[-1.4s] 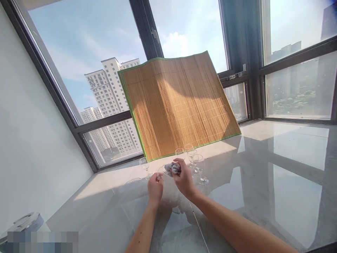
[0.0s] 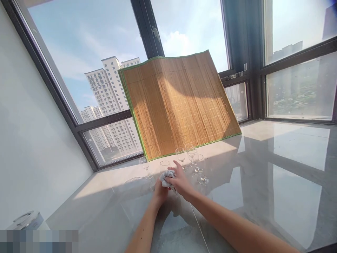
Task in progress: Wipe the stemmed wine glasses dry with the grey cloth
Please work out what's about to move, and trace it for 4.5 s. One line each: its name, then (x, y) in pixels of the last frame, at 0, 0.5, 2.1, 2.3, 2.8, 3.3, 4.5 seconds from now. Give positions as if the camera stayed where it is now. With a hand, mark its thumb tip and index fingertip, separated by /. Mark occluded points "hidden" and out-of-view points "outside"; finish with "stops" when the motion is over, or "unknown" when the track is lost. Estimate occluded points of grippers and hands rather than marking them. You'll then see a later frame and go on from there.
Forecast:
grey cloth: (167, 179) (168, 178) (179, 169) (178, 170) (173, 170) (176, 180) hidden
clear stemmed wine glass: (162, 169) (169, 168) (181, 163) stops
clear stemmed wine glass: (145, 165) (145, 165) (145, 165) (145, 165) (145, 165) (148, 171) (158, 169)
right hand: (166, 179)/(173, 161) (168, 178)/(174, 162) (178, 170)/(186, 156) (178, 171)/(186, 154) (176, 172)/(175, 154) (179, 183)/(173, 170) (184, 183)/(177, 174)

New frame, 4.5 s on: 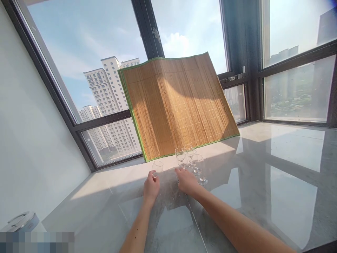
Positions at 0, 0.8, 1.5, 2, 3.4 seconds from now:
grey cloth: hidden (167, 178) (169, 178) (170, 178) (173, 173)
clear stemmed wine glass: (157, 169) (161, 178) (164, 178) (166, 179) (148, 172)
left hand: (156, 177)/(157, 173) (158, 182)/(163, 177) (158, 177)/(160, 177) (161, 180)/(163, 185) (154, 169)/(160, 168)
right hand: (183, 183)/(176, 175) (172, 182)/(162, 167) (173, 184)/(165, 167) (174, 183)/(167, 168) (171, 175)/(171, 167)

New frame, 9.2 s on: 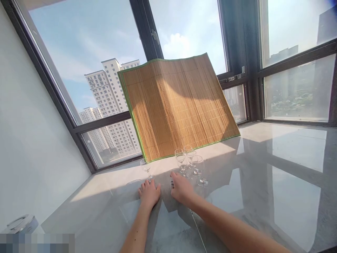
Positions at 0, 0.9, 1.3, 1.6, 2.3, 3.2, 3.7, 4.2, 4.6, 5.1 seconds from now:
grey cloth: (173, 184) (175, 186) (173, 187) (172, 187) hidden hidden hidden (179, 176) (176, 183) (173, 185)
clear stemmed wine glass: (182, 163) (179, 164) (170, 166) (166, 167) (166, 167) (145, 173) stops
clear stemmed wine glass: (180, 155) (180, 155) (180, 155) (180, 155) (180, 155) (180, 155) (179, 158) (175, 160) (165, 166) (161, 171)
left hand: (158, 184)/(154, 180) (160, 183)/(160, 180) (162, 183)/(166, 180) (158, 181)/(162, 177) (168, 187)/(172, 179) (158, 188)/(155, 190) (161, 188)/(158, 189) (163, 189)/(161, 187) (162, 184)/(165, 188) (163, 188)/(169, 183)
right hand: (176, 189)/(171, 180) (179, 190)/(175, 181) (177, 191)/(170, 182) (175, 191)/(166, 181) (184, 184)/(180, 173) (184, 181)/(179, 172) (183, 180)/(178, 171) (183, 181)/(176, 172) (180, 187)/(170, 180) (179, 189)/(168, 184)

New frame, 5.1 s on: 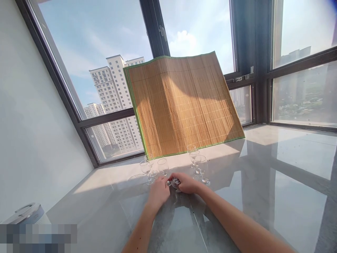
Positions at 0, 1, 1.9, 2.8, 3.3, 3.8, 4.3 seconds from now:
clear stemmed wine glass: (163, 169) (142, 177) stops
clear stemmed wine glass: (201, 166) (201, 166) (205, 166) (179, 164) (167, 164) stops
left hand: (164, 186)/(170, 181) (154, 193)/(155, 194) (163, 192)/(164, 193) (162, 194)/(165, 189) (162, 192)/(165, 189) (169, 186)/(172, 182) (174, 187)/(175, 175)
right hand: (180, 187)/(169, 182) (183, 192)/(178, 181) (201, 189)/(194, 178) unknown

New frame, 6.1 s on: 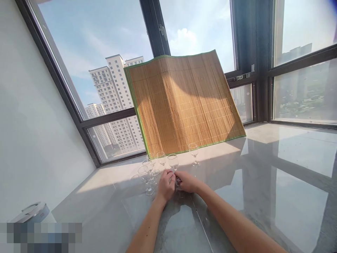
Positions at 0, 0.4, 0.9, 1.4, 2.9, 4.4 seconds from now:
grey cloth: (178, 182) (179, 176) hidden hidden hidden (170, 186)
clear stemmed wine glass: (173, 164) (171, 165) (168, 164) (163, 167) (160, 169) (160, 169)
clear stemmed wine glass: (193, 152) (193, 152) (193, 152) (193, 152) hidden (164, 177)
left hand: (173, 175)/(177, 179) (173, 174)/(178, 172) (178, 181)/(175, 174) (177, 183)/(171, 176) (150, 172)/(141, 170) (142, 172)/(142, 169)
right hand: (179, 185)/(174, 182) (182, 179)/(176, 176) (195, 170)/(192, 165) (195, 170)/(191, 162) unknown

